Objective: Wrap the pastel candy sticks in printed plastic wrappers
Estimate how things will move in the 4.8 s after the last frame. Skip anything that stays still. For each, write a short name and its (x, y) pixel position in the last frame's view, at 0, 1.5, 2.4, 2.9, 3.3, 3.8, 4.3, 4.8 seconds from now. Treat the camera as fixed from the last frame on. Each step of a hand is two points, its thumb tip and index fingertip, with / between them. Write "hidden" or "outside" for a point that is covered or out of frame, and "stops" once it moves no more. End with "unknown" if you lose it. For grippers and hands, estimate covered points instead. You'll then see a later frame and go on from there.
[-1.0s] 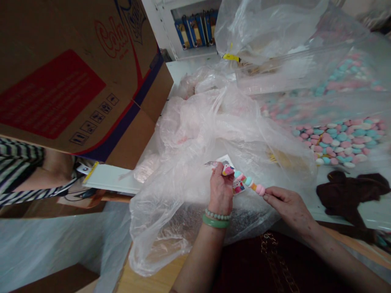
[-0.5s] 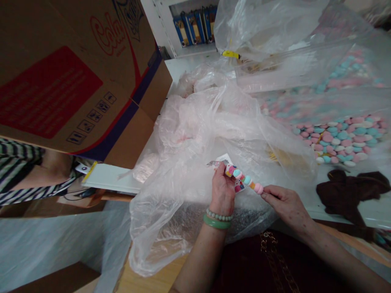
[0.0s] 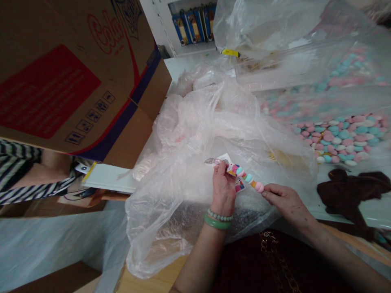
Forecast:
left hand: (224, 161)/(226, 166) (230, 161)/(228, 165) (236, 165)/(233, 165) (239, 169)/(240, 167) (237, 169)/(241, 167) (236, 168)/(238, 166) (233, 164)/(235, 162) (235, 167)/(240, 163)
right hand: (261, 192)/(262, 200) (263, 191)/(260, 195) (260, 191)/(263, 199) (262, 190)/(261, 195) (256, 193)/(259, 200) (254, 191)/(258, 197) (259, 189)/(255, 190) (256, 191)/(256, 193)

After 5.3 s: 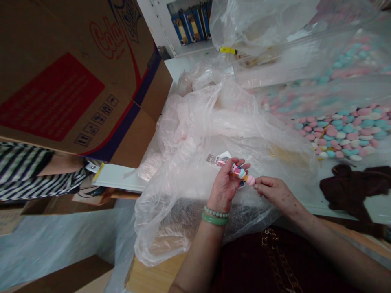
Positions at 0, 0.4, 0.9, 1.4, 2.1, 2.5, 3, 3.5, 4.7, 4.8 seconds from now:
left hand: (231, 159)/(236, 161) (226, 158)/(229, 162) (230, 158)/(236, 162) (232, 160)/(237, 162) (225, 157)/(229, 161) (223, 158)/(227, 161) (226, 157)/(230, 162) (227, 159)/(233, 163) (230, 160)/(231, 162) (233, 160)/(233, 162)
right hand: (254, 187)/(255, 192) (253, 190)/(252, 197) (257, 186)/(257, 189) (250, 187)/(253, 191) (252, 189)/(254, 196) (251, 190)/(253, 195) (258, 191)/(253, 190) (250, 181)/(251, 186) stops

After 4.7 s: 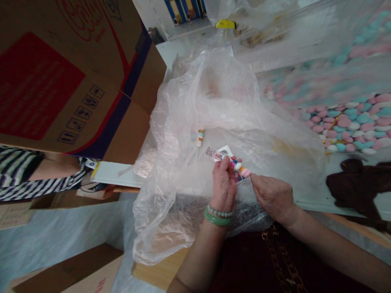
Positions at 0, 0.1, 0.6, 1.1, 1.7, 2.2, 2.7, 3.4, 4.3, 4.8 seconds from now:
left hand: (229, 156)/(230, 158) (232, 157)/(233, 158) (231, 156)/(233, 158) (230, 153)/(237, 156) (233, 154)/(240, 155) (231, 154)/(236, 156) (226, 153)/(227, 154) (233, 154)/(234, 156) (225, 151)/(228, 153) (224, 154)/(229, 155)
right hand: (256, 182)/(252, 182) (256, 182)/(251, 181) (259, 178)/(254, 169) (258, 181)/(242, 170) (250, 174)/(244, 164) (248, 176)/(249, 174) (248, 177)/(248, 175) (248, 176)/(244, 177) (247, 175)/(237, 166) (248, 177)/(236, 169)

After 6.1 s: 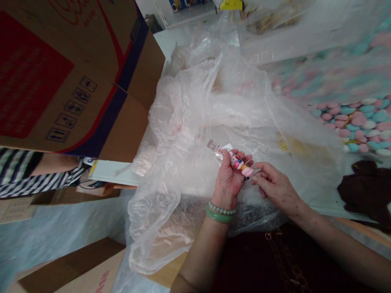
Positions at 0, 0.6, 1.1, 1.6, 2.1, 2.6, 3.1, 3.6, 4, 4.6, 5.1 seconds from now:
pastel candy stick: (239, 164) (235, 165) (231, 164) (230, 165) (233, 163) (233, 168) (233, 166) (233, 166) (232, 164) (229, 167) (229, 168)
printed plastic wrapper: (225, 155) (223, 156) (221, 157) (221, 158) (224, 156) (223, 162) (222, 160) (224, 158) (224, 158) (223, 161) (223, 163)
left hand: (224, 150)/(235, 154) (227, 153)/(234, 156) (219, 149)/(224, 148) (218, 149)/(222, 155) (222, 149)/(228, 153) (223, 155)/(224, 155) (222, 157)/(222, 154) (233, 158)/(234, 157) (229, 157)/(232, 156) (217, 151)/(226, 150) (218, 153)/(223, 154)
right hand: (252, 179)/(248, 171) (250, 177)/(249, 183) (249, 178)/(251, 181) (249, 178)/(251, 180) (250, 177)/(251, 179) (252, 181)/(253, 186) (250, 178)/(251, 183) (247, 179)/(248, 183) (247, 179)/(246, 184) stops

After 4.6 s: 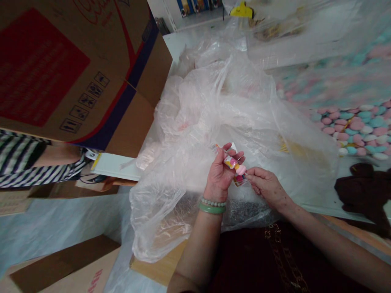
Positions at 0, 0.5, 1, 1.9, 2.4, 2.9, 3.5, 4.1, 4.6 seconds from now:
left hand: (222, 147)/(230, 147) (222, 149)/(227, 151) (217, 148)/(221, 149) (220, 150)/(221, 156) (222, 153)/(222, 157) (232, 163)/(231, 161) (229, 165)/(230, 168) (235, 170)/(236, 174) (224, 151)/(227, 152)

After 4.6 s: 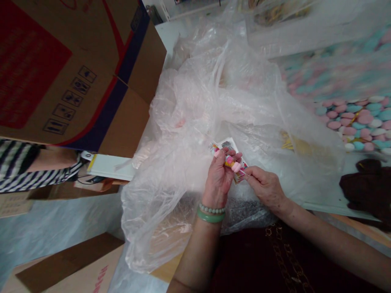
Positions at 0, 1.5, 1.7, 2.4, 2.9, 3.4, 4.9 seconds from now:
pastel candy stick: (229, 160) (234, 154) (234, 155) (235, 156) (233, 153) (232, 158) (234, 160)
printed plastic wrapper: (223, 155) (228, 149) (227, 149) (227, 152) (227, 150) (224, 154) (226, 154)
left hand: (224, 150)/(227, 151) (237, 156)/(229, 157) (239, 159)/(234, 159) (242, 162)/(241, 168) (226, 147)/(234, 148) (224, 151)/(230, 151) (223, 149)/(237, 153)
right hand: (246, 176)/(242, 177) (252, 172)/(248, 172) (252, 173)/(248, 172) (249, 168)/(246, 169) (248, 166)/(249, 168) (252, 173)/(250, 173) (247, 174)/(244, 174)

